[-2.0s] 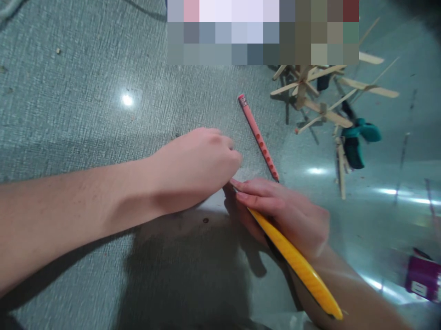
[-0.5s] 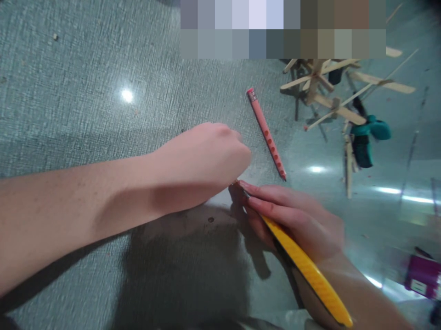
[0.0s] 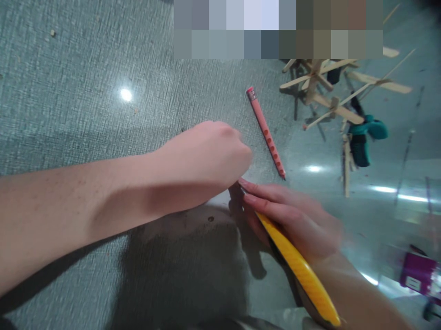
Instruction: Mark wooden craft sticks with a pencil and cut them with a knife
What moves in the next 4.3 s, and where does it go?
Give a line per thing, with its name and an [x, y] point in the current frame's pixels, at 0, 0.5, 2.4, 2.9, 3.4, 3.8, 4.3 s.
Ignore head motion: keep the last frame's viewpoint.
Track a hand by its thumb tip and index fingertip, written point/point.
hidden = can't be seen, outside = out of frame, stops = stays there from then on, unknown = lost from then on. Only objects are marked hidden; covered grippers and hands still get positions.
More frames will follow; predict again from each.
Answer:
yellow utility knife: [289, 253] [297, 257] hidden [321, 241] [300, 247] [285, 251] [265, 247]
wooden craft stick: [239, 181] [239, 179] [233, 172] [234, 171] [235, 172] [237, 174] [241, 176]
left hand: [222, 163]/[217, 179] [224, 161]/[217, 177] [221, 157]/[221, 177] [222, 159]/[218, 173] stops
right hand: [246, 207]/[248, 192] [245, 204]/[231, 198] unknown

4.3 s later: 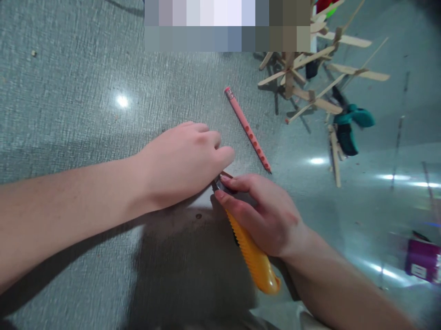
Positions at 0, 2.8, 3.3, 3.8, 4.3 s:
yellow utility knife: [248, 240] [298, 239] [293, 227] [279, 234] [265, 240]
left hand: [213, 164]/[202, 171] [206, 158]/[203, 174] [205, 154]/[202, 173] [208, 157]/[202, 175] [205, 161]/[204, 174]
right hand: [219, 192]/[221, 198] [238, 199]/[236, 202] [234, 194]/[234, 192] unknown

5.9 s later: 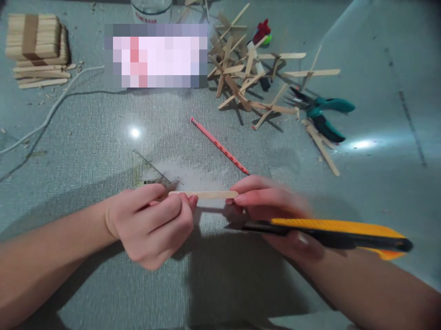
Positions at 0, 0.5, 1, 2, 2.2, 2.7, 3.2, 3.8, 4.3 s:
yellow utility knife: [324, 235] [325, 234] [326, 225] [276, 206] [273, 208] [265, 211] [256, 227] [246, 231] [232, 216]
wooden craft stick: [203, 194] [202, 198] [206, 193] [199, 182] [199, 182] [199, 182] [201, 184] [200, 181] [204, 177]
left hand: [194, 201]/[186, 212] [197, 214]/[185, 216] [195, 206]/[194, 208] [189, 174]/[193, 182] [189, 174]/[193, 182] [189, 176]/[192, 184] [191, 175]/[189, 181] [191, 175]/[190, 180] [181, 183]/[192, 181]
right hand: [294, 241]/[237, 207] [295, 249]/[227, 207] [290, 227]/[228, 197] [217, 191]/[211, 186] [215, 192]/[208, 187] [213, 195]/[204, 191] [211, 200]/[200, 200] [214, 202]/[200, 199] [232, 196]/[221, 191]

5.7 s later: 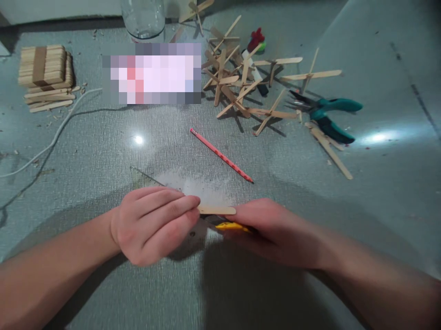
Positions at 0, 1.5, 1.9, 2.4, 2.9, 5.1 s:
yellow utility knife: [238, 227] [236, 217] [236, 217] [236, 218] [234, 219] [225, 228]
right hand: [223, 233]/[223, 240] [217, 215]/[219, 222] [219, 216]/[222, 224] [219, 216]/[220, 223] [219, 219]/[218, 225] [238, 232]/[227, 235]

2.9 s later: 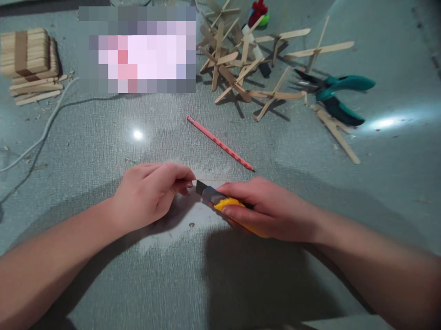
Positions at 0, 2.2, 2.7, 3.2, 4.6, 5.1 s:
yellow utility knife: [233, 209] [223, 218] [222, 215] [244, 189] [318, 190] [306, 205]
wooden craft stick: [203, 180] hidden hidden [210, 210] [192, 170] [191, 184]
right hand: [216, 210]/[217, 215] [236, 222]/[225, 225] [233, 220]/[220, 216] [233, 193]/[226, 190] [313, 142]/[250, 175] unknown

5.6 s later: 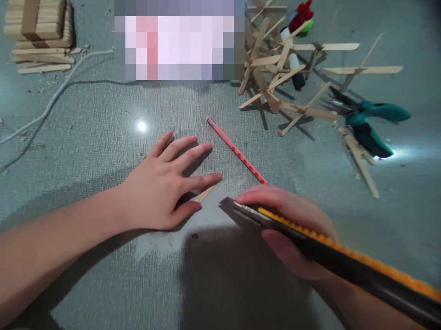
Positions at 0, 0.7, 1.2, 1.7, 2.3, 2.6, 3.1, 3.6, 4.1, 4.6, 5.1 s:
yellow utility knife: [331, 257] [286, 250] [284, 254] [281, 262] [284, 256] [283, 254] [280, 257] [284, 254] [281, 260] [279, 255] [280, 261]
left hand: [198, 202]/[220, 179] [199, 206]/[221, 183] [200, 204]/[223, 182] [207, 204]/[221, 184] stops
right hand: [254, 228]/[232, 206] [228, 213]/[211, 213] [226, 214]/[212, 216] [227, 219]/[206, 215] [228, 220]/[214, 218] [226, 219]/[211, 217] [226, 226]/[210, 214] [229, 221]/[211, 215] [227, 222]/[208, 216] [226, 218]/[207, 216] [228, 224]/[211, 220]

